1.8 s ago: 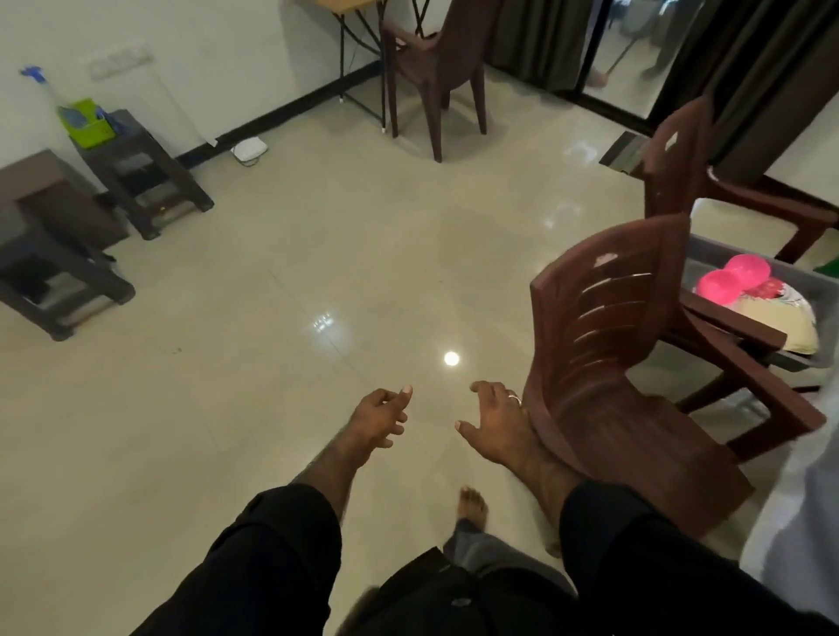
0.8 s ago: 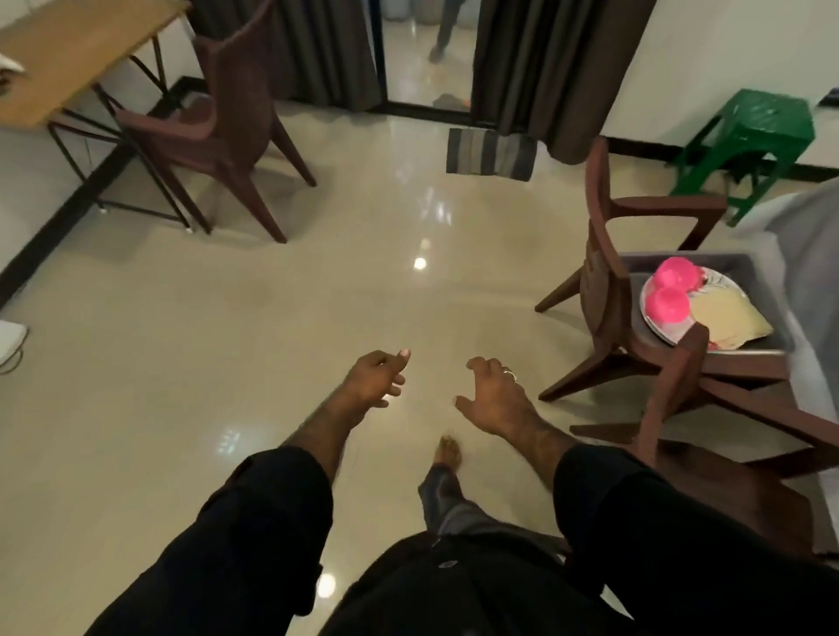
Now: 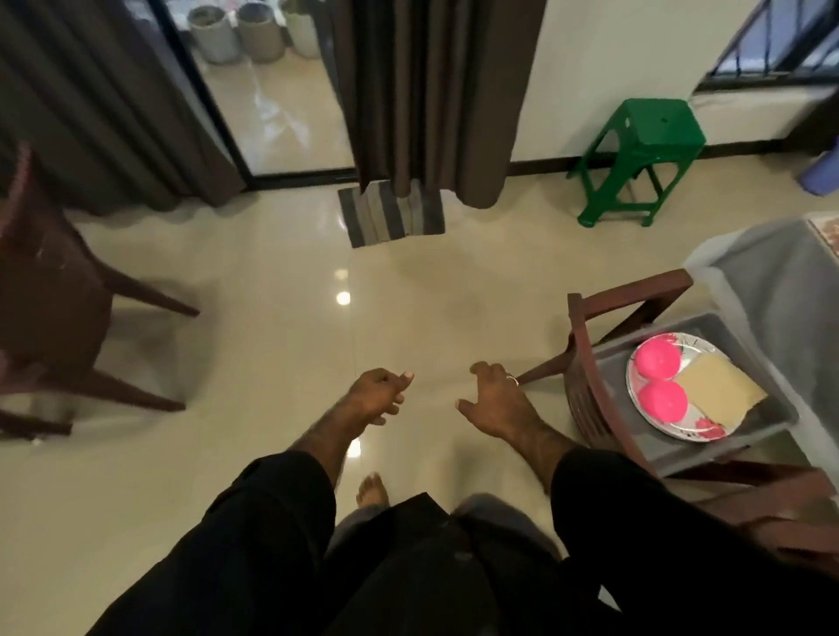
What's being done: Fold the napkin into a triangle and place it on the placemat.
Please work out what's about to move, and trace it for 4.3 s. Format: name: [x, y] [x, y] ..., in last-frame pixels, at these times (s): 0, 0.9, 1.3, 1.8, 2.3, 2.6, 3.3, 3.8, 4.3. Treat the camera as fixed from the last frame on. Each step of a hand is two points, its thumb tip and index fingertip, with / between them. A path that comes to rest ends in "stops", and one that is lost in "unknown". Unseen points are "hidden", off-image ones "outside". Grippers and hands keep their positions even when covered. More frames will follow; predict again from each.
stack of beige paper napkins: [720, 389] [720, 389] [720, 389] [720, 389] [720, 389] [720, 390] [743, 378] outside outside
left hand: [411, 372]/[403, 391] [586, 169]/[570, 177] [664, 196]/[645, 197] [748, 266]/[731, 264] [739, 333]/[738, 333] [754, 347]/[752, 344] [786, 337]/[782, 332] outside outside
right hand: [455, 406]/[473, 373] [598, 211]/[621, 215] [645, 239]/[662, 262] [705, 285]/[721, 310] [721, 341]/[712, 356] [709, 376]/[700, 403] [736, 370]/[738, 386] outside outside

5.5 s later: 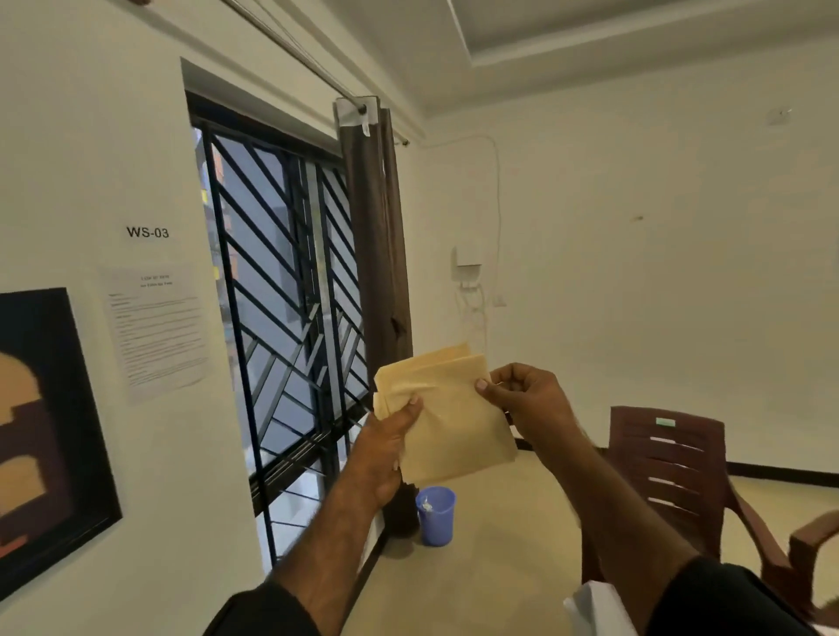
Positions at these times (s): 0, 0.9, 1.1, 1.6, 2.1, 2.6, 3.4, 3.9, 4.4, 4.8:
stack of beige paper napkins: [443, 416] [413, 493] [399, 493] [416, 502] [420, 509] [425, 558] [421, 541] [431, 550] [427, 552] [429, 560]
beige paper napkin: hidden [444, 495] [435, 492] [444, 504] [454, 513] [447, 512] [440, 495] [446, 511] [451, 506] [455, 517]
left hand: [421, 400]/[420, 395] [395, 470]/[410, 473] [380, 469]/[403, 473] [390, 466]/[413, 471] [396, 469]/[424, 476] [390, 483]/[413, 495] [404, 491]/[411, 492] [420, 490]/[431, 495] [420, 492]/[431, 495] [439, 525]/[429, 505]
right hand: [476, 380]/[487, 389] [455, 443]/[453, 449] [447, 440]/[448, 440] [458, 439]/[466, 430] [467, 460]/[470, 457] [416, 457]/[414, 455] [442, 467]/[451, 467] [449, 483]/[453, 495] [460, 484]/[460, 491] [463, 502]/[464, 482]

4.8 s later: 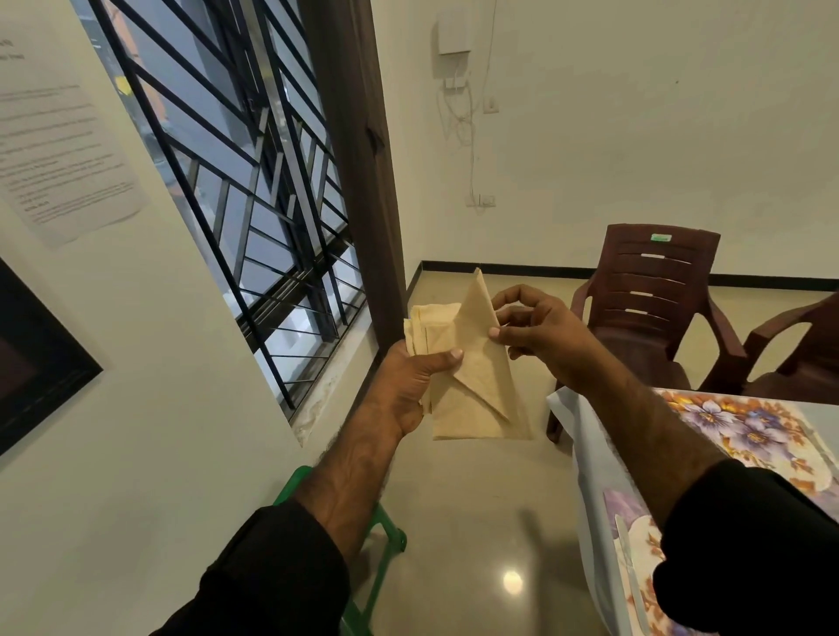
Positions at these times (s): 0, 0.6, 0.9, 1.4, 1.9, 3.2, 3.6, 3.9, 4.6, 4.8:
stack of beige paper napkins: [450, 387] [449, 389] [445, 385] [450, 379] [455, 381] [445, 360] [454, 354] [458, 353] [485, 372] [502, 403]
beige paper napkin: [481, 348] [485, 354] [481, 341] [484, 332] [496, 344] [471, 329] [489, 319] [493, 321] [521, 328] [544, 358]
left hand: [463, 357]/[448, 336] [467, 355]/[451, 338] [468, 337]/[428, 291] [465, 333]/[464, 321] [472, 341]/[470, 321] [453, 311]/[445, 300] [471, 312]/[465, 299] [471, 312]/[465, 299] [499, 327]/[490, 313] [522, 358]/[517, 342]
right hand: [493, 332]/[492, 311] [508, 312]/[502, 303] [497, 333]/[506, 324] [499, 298]/[494, 289] [501, 308]/[496, 302] [517, 356]/[503, 356] [501, 322]/[498, 319] [500, 339]/[488, 331] [544, 381]/[528, 370] [559, 371]/[536, 352]

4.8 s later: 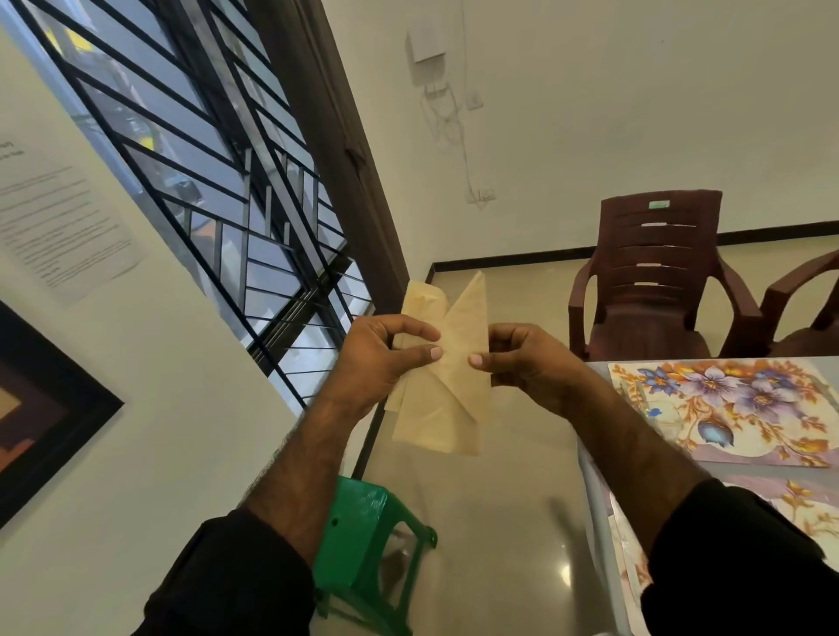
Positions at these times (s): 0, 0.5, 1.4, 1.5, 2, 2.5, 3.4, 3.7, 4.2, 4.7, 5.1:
stack of beige paper napkins: [425, 393] [441, 412] [392, 414] [381, 413] [367, 411] [372, 387] [354, 397] [386, 421] [461, 394] [558, 380] [610, 385]
beige paper napkin: [463, 348] [484, 366] [434, 386] [425, 386] [406, 390] [409, 357] [398, 378] [432, 388] [517, 388] [608, 399] [675, 396]
left hand: [439, 351]/[434, 337] [463, 367]/[458, 351] [411, 384]/[408, 369] [401, 385]/[398, 370] [385, 389]/[385, 376] [386, 357]/[382, 345] [362, 369]/[371, 352] [398, 386]/[407, 378] [449, 360]/[462, 349] [564, 345]/[561, 336] [620, 358]/[624, 342]
right hand: [475, 358]/[464, 343] [504, 339]/[489, 328] [447, 345]/[444, 348] [445, 334]/[443, 336] [437, 341]/[430, 345] [415, 406]/[418, 410] [429, 346]/[436, 330] [459, 383]/[467, 365] [548, 408]/[554, 393] [630, 425]/[628, 414] [688, 399]/[684, 392]

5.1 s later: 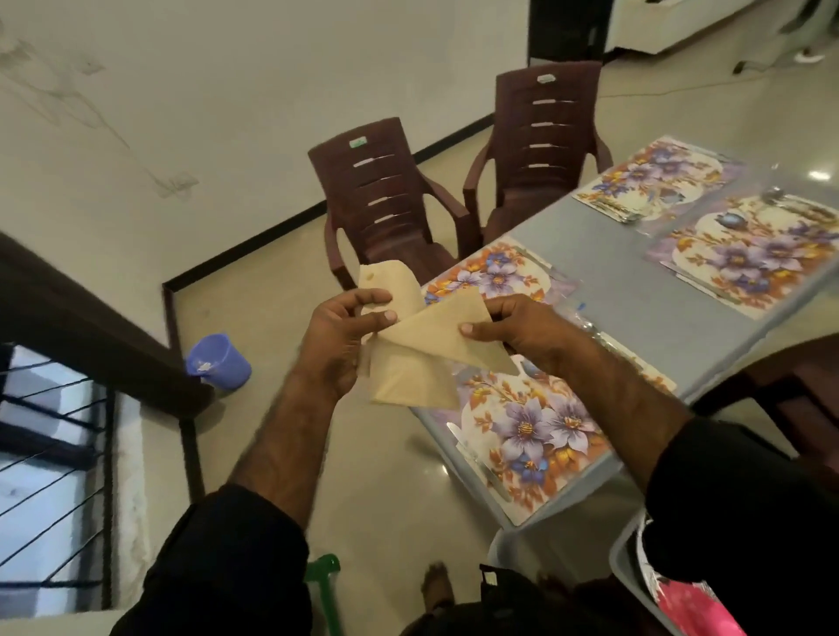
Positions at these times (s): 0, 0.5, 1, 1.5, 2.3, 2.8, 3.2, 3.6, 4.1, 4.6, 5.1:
stack of beige paper napkins: [400, 354] [518, 269] [571, 253] [562, 250] [532, 247] [531, 246] [535, 244] [535, 244] [532, 246] [502, 282] [247, 330]
beige paper napkin: [454, 330] [645, 293] [635, 319] [620, 337] [614, 336] [618, 344] [620, 343] [615, 339] [613, 328] [642, 333] [642, 333]
left hand: [395, 321]/[390, 304] [526, 257]/[527, 241] [574, 231]/[575, 220] [562, 226]/[561, 217] [530, 224]/[529, 215] [529, 224]/[527, 215] [534, 223]/[533, 213] [533, 221]/[530, 212] [533, 227]/[533, 215] [485, 269]/[478, 234] [227, 332]/[238, 319]
right hand: [464, 329]/[458, 322] [647, 292]/[652, 286] [650, 312]/[658, 309] [637, 329]/[652, 322] [621, 335]/[618, 323] [620, 337]/[606, 323] [630, 340]/[610, 324] [640, 348]/[620, 332] [629, 341]/[621, 332] [536, 283]/[530, 280] [276, 311]/[285, 309]

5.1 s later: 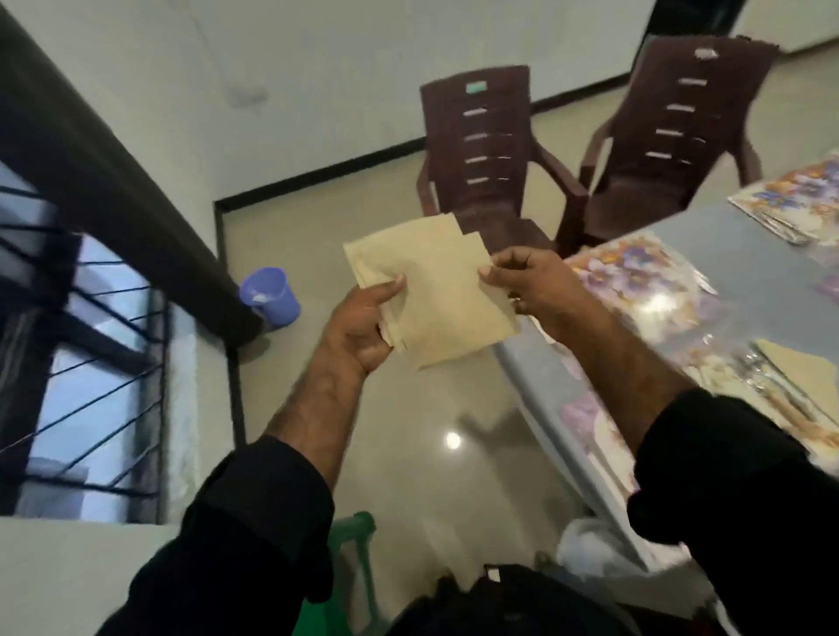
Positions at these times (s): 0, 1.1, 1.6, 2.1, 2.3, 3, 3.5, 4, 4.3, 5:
stack of beige paper napkins: [430, 288] [267, 220] [274, 214] [259, 208] [255, 207] [257, 204] [255, 199] [257, 202] [261, 205] [272, 207]
beige paper napkin: hidden [309, 195] [291, 192] [282, 198] [276, 192] [278, 193] [282, 195] [282, 199] [288, 207] [294, 185]
left hand: [405, 285]/[413, 271] [276, 214]/[278, 208] [278, 206]/[283, 206] [265, 200]/[273, 199] [263, 198]/[272, 197] [264, 196]/[274, 193] [274, 196]/[277, 191] [278, 208]/[275, 195] [282, 213]/[278, 202] [289, 194]/[286, 194]
right hand: [478, 274]/[482, 273] [329, 176]/[335, 175] [271, 136]/[287, 157] [280, 177]/[290, 189] [276, 170]/[282, 173] [271, 162]/[281, 173] [280, 181]/[283, 177] [280, 155]/[287, 171] [290, 147]/[298, 161] [300, 198]/[307, 204]

